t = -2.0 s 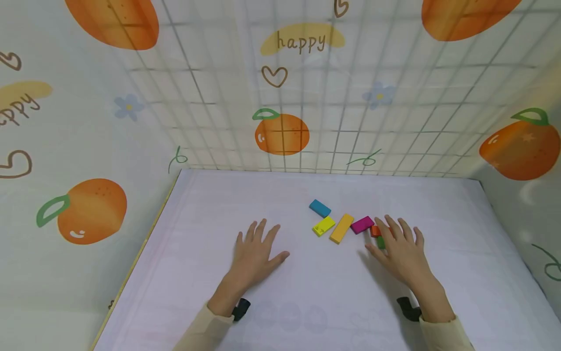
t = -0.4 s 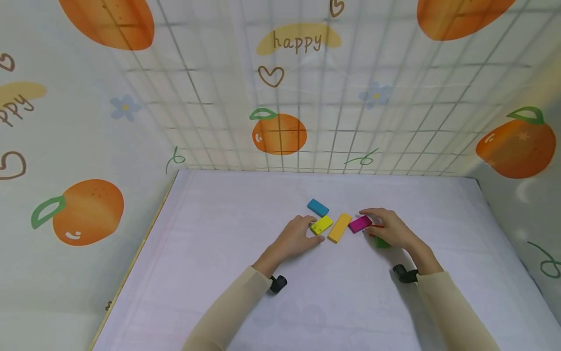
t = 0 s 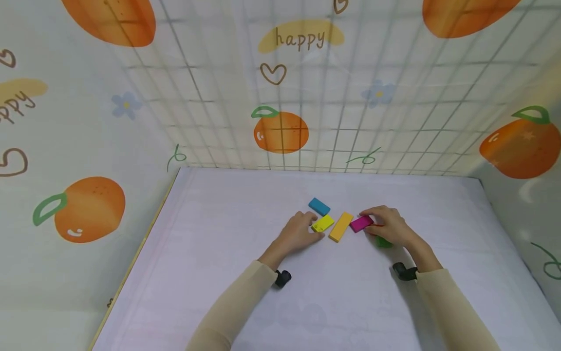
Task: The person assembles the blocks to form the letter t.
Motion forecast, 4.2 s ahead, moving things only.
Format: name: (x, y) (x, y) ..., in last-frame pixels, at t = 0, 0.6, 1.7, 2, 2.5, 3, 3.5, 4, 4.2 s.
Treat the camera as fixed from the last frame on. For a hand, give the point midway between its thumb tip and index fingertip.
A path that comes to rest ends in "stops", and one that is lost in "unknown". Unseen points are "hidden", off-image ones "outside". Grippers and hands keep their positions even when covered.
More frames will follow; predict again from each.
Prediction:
yellow block: (323, 224) (322, 224) (317, 225) (310, 225) (300, 228) (291, 230) (281, 230) (274, 233) (274, 232)
magenta block: (361, 223) (361, 223) (360, 222) (356, 224) (345, 226) (335, 227) (323, 228) (317, 229) (315, 229)
left hand: (318, 226) (319, 228) (311, 228) (304, 229) (295, 231) (285, 233) (275, 232) (268, 233) (268, 233)
right hand: (361, 221) (360, 223) (361, 222) (356, 225) (347, 228) (336, 229) (324, 230) (317, 231) (314, 231)

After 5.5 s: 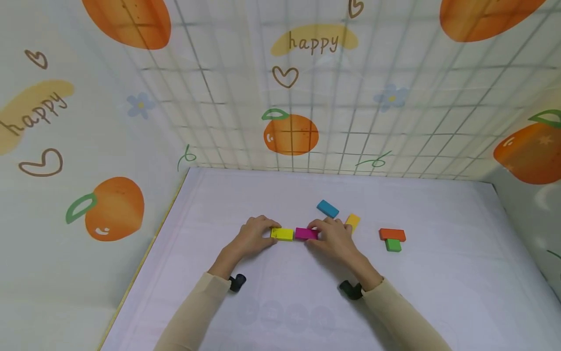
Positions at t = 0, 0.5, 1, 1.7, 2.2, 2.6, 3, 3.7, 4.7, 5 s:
right hand: (305, 235) (304, 237) (302, 237) (302, 238) (303, 238) (313, 229) (321, 220) (333, 205) (327, 209) (327, 209)

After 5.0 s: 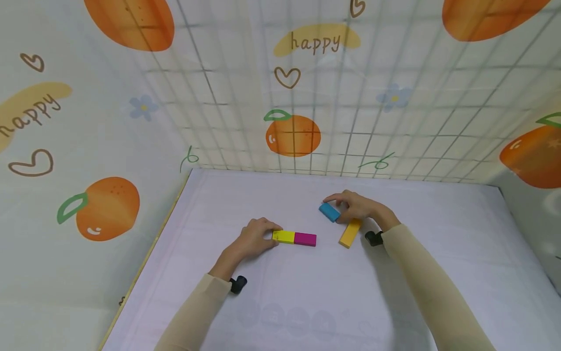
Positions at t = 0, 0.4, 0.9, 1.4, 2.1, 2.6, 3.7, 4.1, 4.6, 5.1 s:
blue block: (330, 212) (329, 212) (325, 213) (320, 214) (308, 217) (301, 220) (297, 222) stops
right hand: (329, 211) (328, 211) (324, 212) (318, 214) (306, 218) (299, 221) (295, 222) (295, 223) (295, 223) (301, 222)

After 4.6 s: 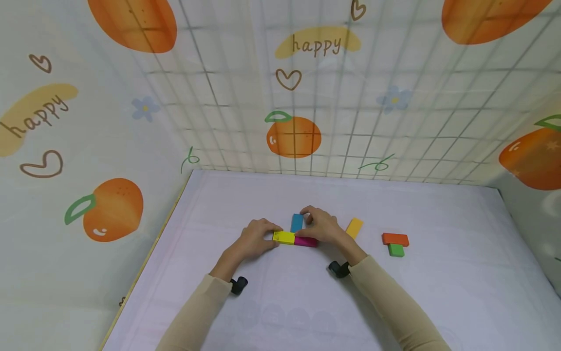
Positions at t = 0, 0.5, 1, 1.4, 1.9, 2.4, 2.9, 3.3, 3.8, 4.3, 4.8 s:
long light orange block: (353, 228) (353, 228) (353, 228) (353, 228) (353, 228) (354, 232) (354, 231) (352, 231) (347, 236) (337, 241) (321, 249)
right hand: (296, 224) (302, 223) (322, 226) (340, 229) (352, 228) (352, 231) (351, 235) (351, 235) (346, 236) (335, 241) (319, 249)

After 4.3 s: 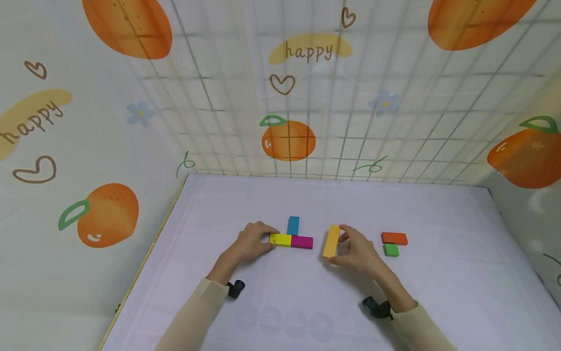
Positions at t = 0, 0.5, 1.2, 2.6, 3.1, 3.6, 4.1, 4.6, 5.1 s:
long light orange block: (331, 242) (316, 250) (298, 257) (287, 262) stops
right hand: (331, 242) (315, 250) (296, 259) (287, 262) (288, 262) (289, 262) (304, 257) (320, 255) (343, 253)

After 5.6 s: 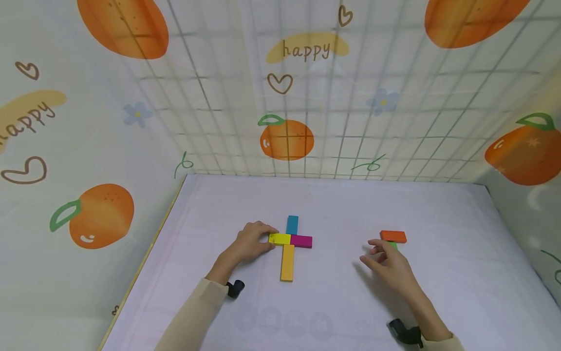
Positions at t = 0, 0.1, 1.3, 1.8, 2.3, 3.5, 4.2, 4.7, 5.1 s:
small green block: (394, 246) (394, 246) (390, 247) (390, 248) (390, 247) (372, 250) (341, 258) (324, 265) (309, 276)
right hand: (362, 249) (365, 249) (390, 249) (391, 250) (390, 251) (370, 252) (340, 261) (323, 269) (309, 279)

